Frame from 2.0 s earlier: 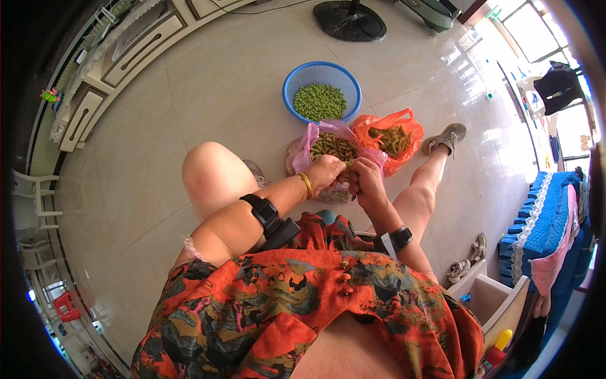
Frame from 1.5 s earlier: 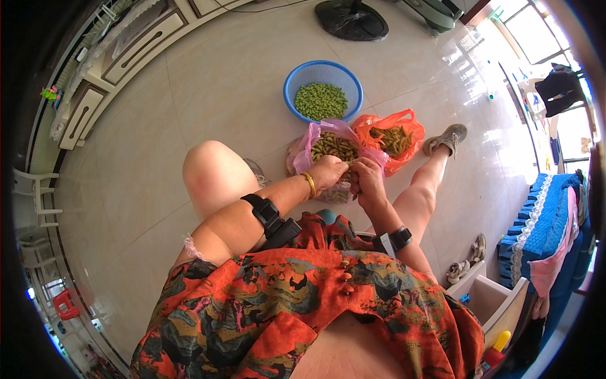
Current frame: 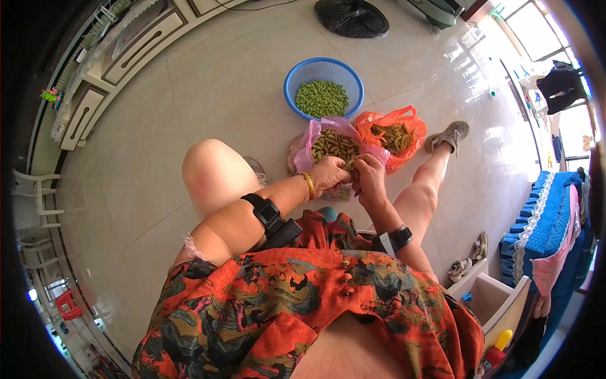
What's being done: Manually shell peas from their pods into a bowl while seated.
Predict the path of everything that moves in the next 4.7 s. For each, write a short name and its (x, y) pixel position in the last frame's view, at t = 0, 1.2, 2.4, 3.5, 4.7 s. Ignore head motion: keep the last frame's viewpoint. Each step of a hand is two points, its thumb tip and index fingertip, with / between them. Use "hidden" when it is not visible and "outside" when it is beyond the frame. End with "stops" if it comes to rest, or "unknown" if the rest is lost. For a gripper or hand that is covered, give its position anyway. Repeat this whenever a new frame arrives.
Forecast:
left hand: (351, 179)/(350, 176) (353, 177)/(350, 175) (352, 181)/(350, 179) (356, 166)/(354, 176) (355, 159)/(353, 172)

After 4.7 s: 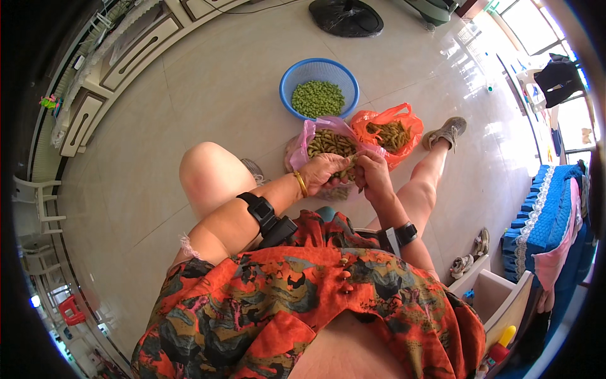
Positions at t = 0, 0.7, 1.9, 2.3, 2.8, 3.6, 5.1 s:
left hand: (350, 158)/(349, 171) (349, 172)/(350, 174) (309, 77)/(305, 81) (301, 73)/(298, 76) (343, 93)/(348, 91) (360, 116)/(365, 114) (353, 97)/(344, 113)
right hand: (358, 158)/(356, 159) (362, 157)/(360, 159) (415, 156)/(402, 140) (454, 255)/(446, 246) (416, 110)/(398, 111) (351, 86)/(340, 102) (363, 106)/(360, 115)

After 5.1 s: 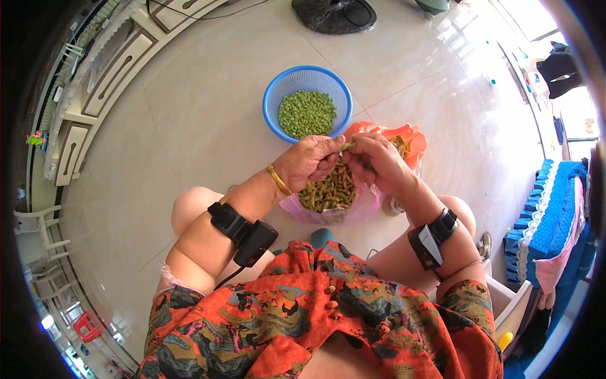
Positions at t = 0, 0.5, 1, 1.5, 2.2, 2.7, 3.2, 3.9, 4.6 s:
green pea pod: (347, 146) (346, 154) (353, 161) (357, 177) (399, 144) hidden hidden hidden hidden
green pea pod: hidden hidden hidden hidden hidden hidden (356, 167) (351, 148) (355, 141)
left hand: (342, 136)/(332, 157) (344, 140)/(343, 165) (352, 162)/(345, 178) (358, 171)/(356, 185) (363, 172)/(361, 179) (365, 177)/(362, 180) (357, 166)/(361, 168) (349, 144)/(349, 161) (346, 137)/(343, 155)
right hand: (355, 144)/(350, 157) (353, 158)/(362, 165) (354, 168)/(359, 181) (366, 195)/(375, 189) (406, 150)/(398, 150) (369, 148)/(359, 138) (365, 142)/(354, 133) (360, 135)/(354, 141) (358, 145)/(351, 153)

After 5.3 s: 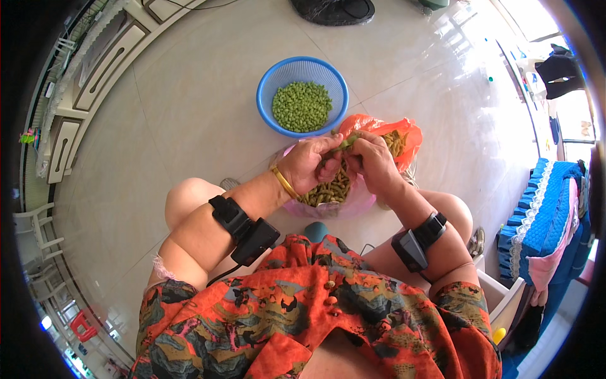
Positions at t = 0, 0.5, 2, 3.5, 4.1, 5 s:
pink plastic bag of pods: (329, 189) (329, 189) (329, 189) (329, 189) (316, 187) (309, 188)
green pea pod: (346, 143) (345, 143) (348, 144) (398, 143) hidden hidden
left hand: (336, 134)/(337, 153) (342, 129)/(344, 147) (343, 149)/(346, 157) (317, 116)/(308, 109) (288, 156)/(291, 151) (299, 195)/(304, 195)
right hand: (351, 145)/(349, 153) (348, 144)/(347, 154) (360, 142)/(358, 146) (401, 146)/(396, 147) (382, 155)/(379, 154) (335, 149)/(336, 149)

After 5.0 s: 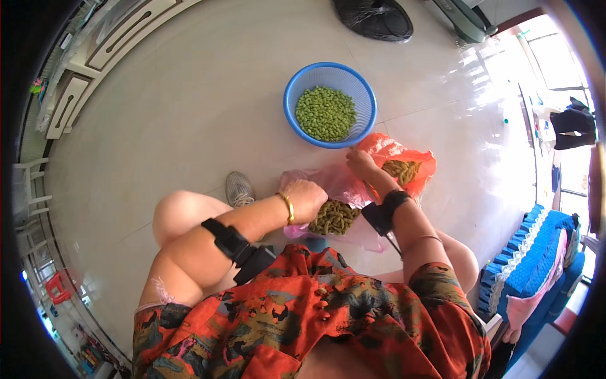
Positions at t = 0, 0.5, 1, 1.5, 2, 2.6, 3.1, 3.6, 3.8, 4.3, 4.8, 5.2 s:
pink plastic bag of pods: (331, 208) (314, 190) (320, 188) (325, 226) (323, 296) (346, 339) (356, 363) (329, 286) (330, 279) (348, 293) (353, 256) (365, 264)
green pea pod: hidden hidden hidden (342, 155) (341, 205) (353, 234) (351, 265) (343, 244) (342, 243) (347, 248) (340, 240) (340, 232)
left hand: (310, 207)/(315, 208) (285, 210)/(289, 211) (286, 196)/(291, 197) (330, 165)/(324, 171) (342, 186)/(341, 200) (343, 214)/(336, 224) (341, 240)/(330, 250) (339, 222)/(333, 237) (347, 231)/(339, 234) (344, 228)/(336, 235) (333, 227)/(330, 236) (331, 230)/(336, 232)
right hand: (346, 162)/(346, 162) (334, 145)/(338, 138) (336, 148)/(338, 145) (347, 153)/(342, 155) (347, 191)/(342, 191) (352, 217)/(347, 218) (349, 243)/(341, 250) (346, 228)/(344, 238) (346, 227)/(345, 235) (345, 239)/(338, 246) (340, 227)/(334, 237) (336, 216)/(332, 221)

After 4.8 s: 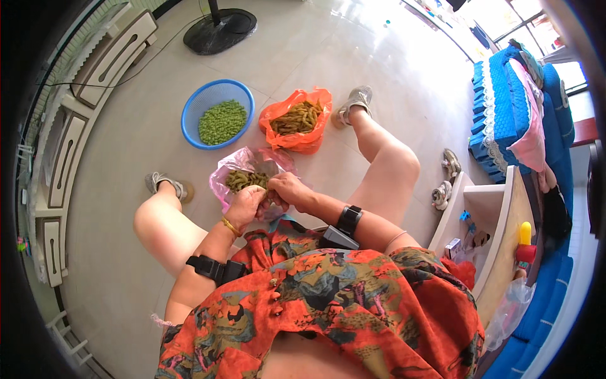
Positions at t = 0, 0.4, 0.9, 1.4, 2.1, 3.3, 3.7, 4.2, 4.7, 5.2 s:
pink plastic bag of pods: (251, 181) (254, 185) (263, 187) (259, 184) (267, 185) (235, 164) (233, 159) (239, 162) (243, 173) (246, 176)
green pea pod: (266, 190) (267, 188) (293, 165) (306, 124) hidden hidden hidden hidden hidden hidden
left hand: (264, 189)/(268, 198) (266, 193)/(273, 192) (241, 168)/(244, 171) (224, 173)/(219, 172) (231, 183)/(230, 186) (206, 153)/(209, 155) (208, 150)/(211, 154) (214, 150)/(216, 153) (219, 147)/(220, 150) (200, 143)/(199, 147)
right hand: (269, 184)/(271, 196) (269, 182)/(271, 189) (295, 161)/(295, 165) (307, 121)/(306, 117) (301, 204)/(301, 200) (253, 175)/(249, 161) (252, 191)/(235, 174) (256, 187)/(248, 181) (252, 166)/(247, 165) (248, 148)/(248, 150)

